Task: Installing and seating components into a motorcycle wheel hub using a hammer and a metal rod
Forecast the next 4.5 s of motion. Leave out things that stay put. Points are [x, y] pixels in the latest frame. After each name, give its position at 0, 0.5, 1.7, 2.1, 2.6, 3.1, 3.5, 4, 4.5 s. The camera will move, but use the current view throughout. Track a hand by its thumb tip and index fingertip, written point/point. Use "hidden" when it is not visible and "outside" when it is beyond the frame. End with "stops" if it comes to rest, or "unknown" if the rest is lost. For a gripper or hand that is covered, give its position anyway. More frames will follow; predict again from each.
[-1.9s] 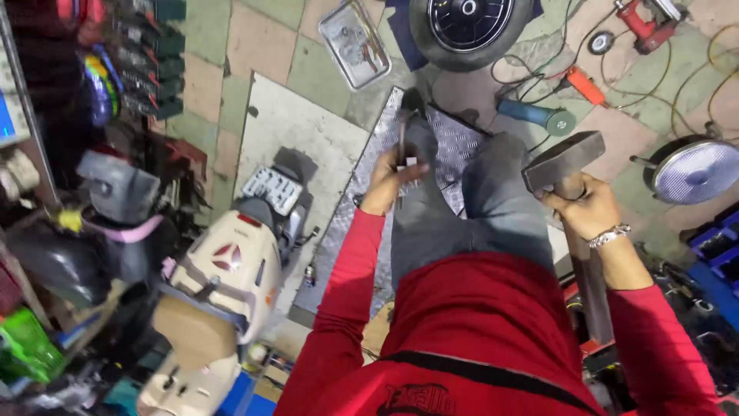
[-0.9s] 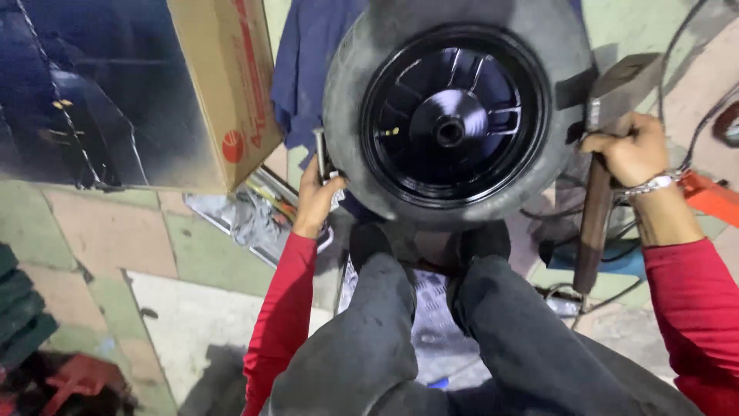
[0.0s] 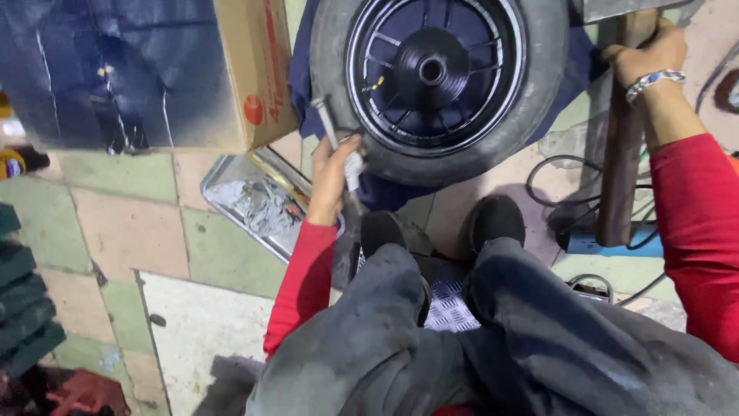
wooden-handled hammer: [627, 92] [616, 108] stops
long metal rod: [336, 148] [411, 130] [345, 161] stops
small black bearing box: [353, 165] [435, 165] [438, 170] [440, 169] [442, 164] [439, 160] [437, 162] [443, 164] [440, 172]
small black bearing box: [352, 180] [428, 181] [473, 158] [477, 160] [480, 159] [476, 166] [474, 172] [479, 162] [470, 173]
left hand: [359, 137]/[356, 133] [437, 139]/[430, 143] [435, 170]/[432, 153] [428, 175]/[430, 151] [431, 179]/[428, 137] [436, 174]/[429, 130] [437, 171]/[428, 135] [431, 167]/[434, 134] [432, 174]/[434, 151]
right hand: [600, 50]/[635, 34] [431, 195]/[435, 141] [446, 180]/[456, 143] [452, 173]/[451, 154] [453, 165]/[453, 139] [450, 165]/[457, 155] [450, 163]/[452, 158] [452, 163]/[455, 146] [438, 196]/[441, 148]

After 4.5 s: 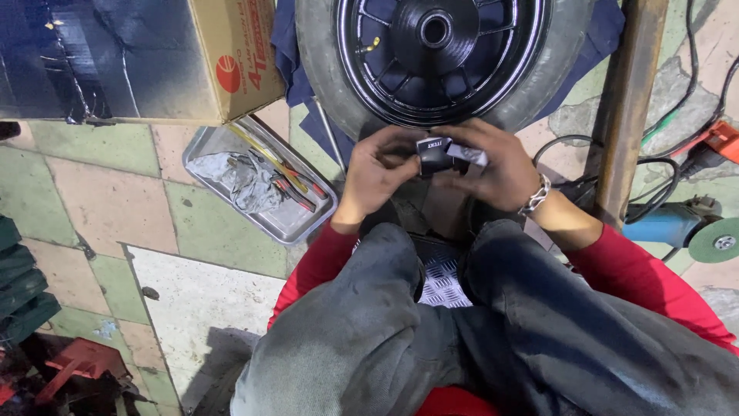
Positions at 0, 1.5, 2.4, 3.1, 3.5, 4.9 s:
small black bearing box: [466, 156] [478, 171] hidden hidden hidden hidden
round steel bearing: hidden hidden [460, 105] [471, 135] [463, 142] [470, 119]
bluish clear plastic wrapper: hidden hidden [458, 108] [466, 137] [460, 142] [482, 126]
left hand: [425, 156]/[427, 130] [434, 158]/[430, 139] [462, 112]/[459, 85] [469, 119]/[470, 119] [460, 132]/[462, 123] [474, 124]/[467, 110]
right hand: [430, 181]/[435, 128] [451, 172]/[455, 136] unknown

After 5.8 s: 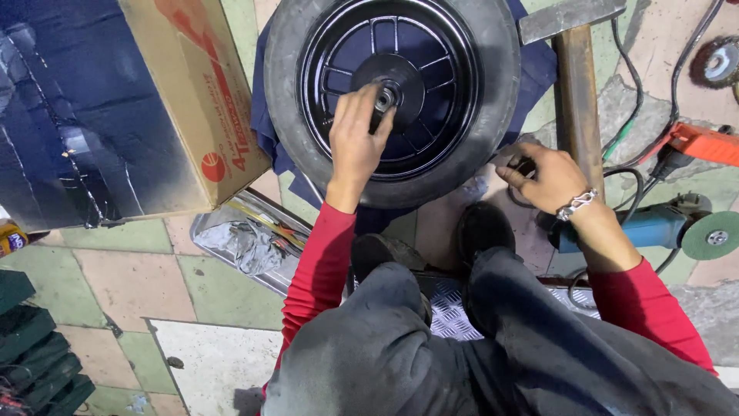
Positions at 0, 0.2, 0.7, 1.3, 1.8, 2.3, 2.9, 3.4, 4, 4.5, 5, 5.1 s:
wooden-handled hammer: [578, 102] [578, 102] [578, 102] [577, 99] [572, 136] [444, 144] [452, 147] [456, 142] [447, 142] [466, 164] [491, 168] [483, 162]
long metal rod: [315, 191] [315, 191] [315, 191] [315, 191] [315, 191] [315, 191] [315, 191] [315, 191] [315, 191] [314, 196] [322, 199] [335, 194]
left hand: [393, 106]/[377, 83] [395, 104]/[383, 83] [394, 104]/[388, 100] [393, 103]/[388, 85] [370, 122]/[351, 99] [341, 160]/[328, 147] [337, 160]/[325, 147] [340, 160]/[324, 148] [338, 162]/[320, 149] [320, 198]/[301, 191] [315, 189]/[297, 172] [327, 183]/[310, 166]
right hand: [500, 168]/[512, 155] [514, 157]/[533, 142] [560, 117]/[570, 102] [557, 90]/[595, 55] [548, 151]/[546, 126] [415, 136]/[434, 112] [415, 139]/[437, 114] [421, 133]/[442, 109] [418, 140]/[441, 112] [443, 167]/[468, 153] [466, 167]/[488, 148] [458, 159]/[480, 129]

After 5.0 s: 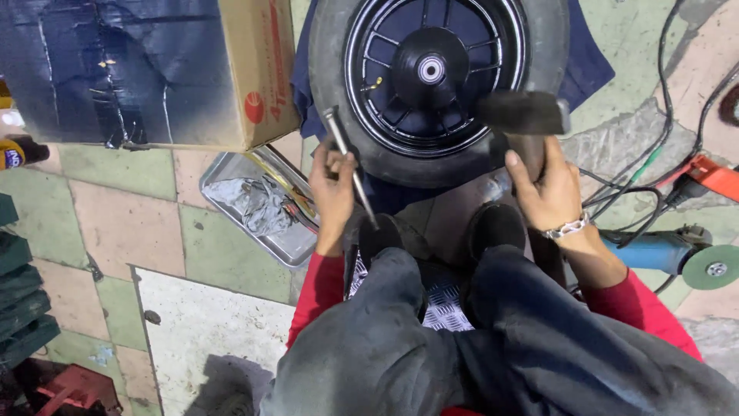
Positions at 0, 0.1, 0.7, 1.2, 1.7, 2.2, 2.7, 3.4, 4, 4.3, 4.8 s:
wooden-handled hammer: [530, 162] [526, 153] [489, 125] [507, 137] [543, 159] [545, 162] [545, 160] [549, 157] [548, 161] [559, 164] [549, 131]
long metal rod: [351, 169] [363, 167] [363, 161] [361, 164] [350, 126] [407, 78] [427, 69] [432, 68] [425, 70] [426, 68] [404, 46]
left hand: [346, 157]/[330, 137] [358, 154]/[342, 135] [358, 153]/[347, 134] [359, 152]/[330, 127] [379, 105]/[386, 87] [438, 68]/[438, 64] [442, 66]/[445, 52] [453, 67]/[456, 59] [446, 69]/[444, 60] [440, 74]/[440, 64] [428, 76]/[432, 71]
right hand: [506, 157]/[530, 143] [502, 147]/[528, 121] [459, 124]/[483, 102] [481, 120]/[505, 102] [527, 147]/[548, 122] [530, 149]/[539, 136] [528, 151]/[544, 130] [530, 142]/[547, 143] [528, 146]/[545, 150] [533, 152]/[556, 137] [510, 141]/[539, 110]

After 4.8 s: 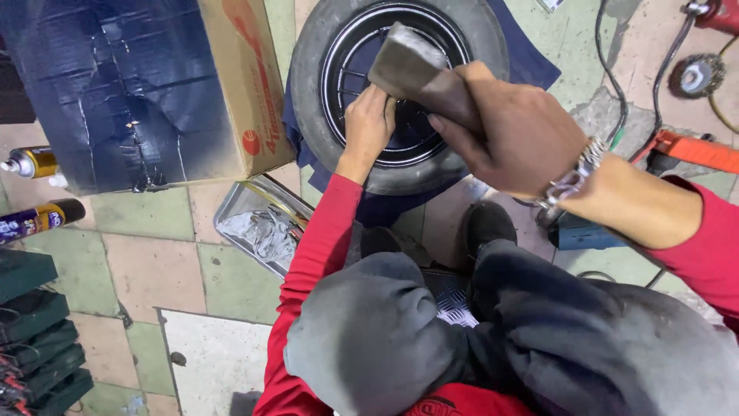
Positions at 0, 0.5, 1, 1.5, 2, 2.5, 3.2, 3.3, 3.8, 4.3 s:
wooden-handled hammer: [468, 110] [454, 103] [603, 67] [556, 24] [457, 38] [412, 73] [418, 107] [419, 106] [413, 108] [414, 110]
long metal rod: [360, 70] [330, 50] [292, 24] outside outside outside outside outside outside outside
left hand: [389, 94]/[392, 88] [392, 98]/[393, 84] [345, 44]/[337, 39] outside outside outside outside outside outside outside
right hand: [440, 122]/[457, 96] [432, 117]/[460, 89] [520, 74]/[566, 21] outside [386, 9]/outside [324, 9]/[343, 23] [357, 38]/[367, 47] [354, 40]/[365, 49] [351, 43]/[365, 49] [350, 47]/[363, 48]

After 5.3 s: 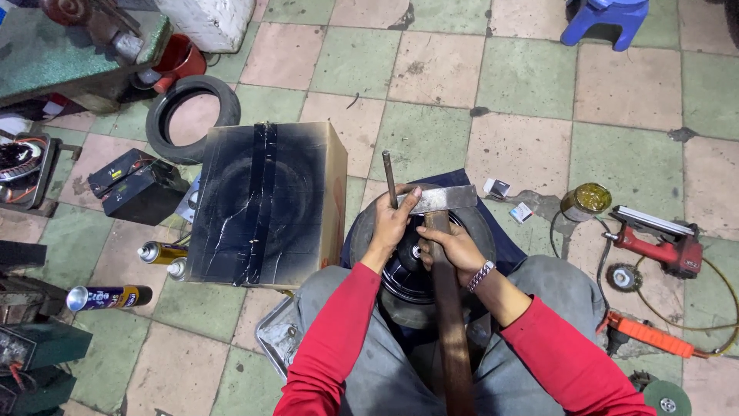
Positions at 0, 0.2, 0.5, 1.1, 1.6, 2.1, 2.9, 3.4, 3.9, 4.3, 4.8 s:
wooden-handled hammer: [443, 263] [447, 269] [517, 228] [668, 160] [600, 174] [602, 214] [477, 317] [484, 318] [480, 316] [483, 313] [487, 320]
long metal rod: [391, 188] [396, 188] [413, 184] [407, 191] [395, 214] [404, 244] [361, 263] [407, 249] [412, 246] [419, 248] [418, 249]
left hand: [418, 190]/[418, 189] [424, 193]/[422, 187] [424, 187]/[439, 189] [421, 189]/[437, 209] [414, 216]/[429, 236] [419, 253]/[433, 262] [385, 269]/[379, 262] [419, 252]/[419, 247] [424, 250]/[423, 244] stops
right hand: [416, 229]/[422, 232] [423, 231]/[424, 236] [485, 199]/[492, 221] [633, 139]/[619, 148] [583, 152]/[579, 148] [575, 208]/[596, 191] [460, 319]/[469, 313] [463, 319]/[474, 326] [464, 321]/[465, 306] [461, 310]/[466, 299] [474, 327]/[476, 308]

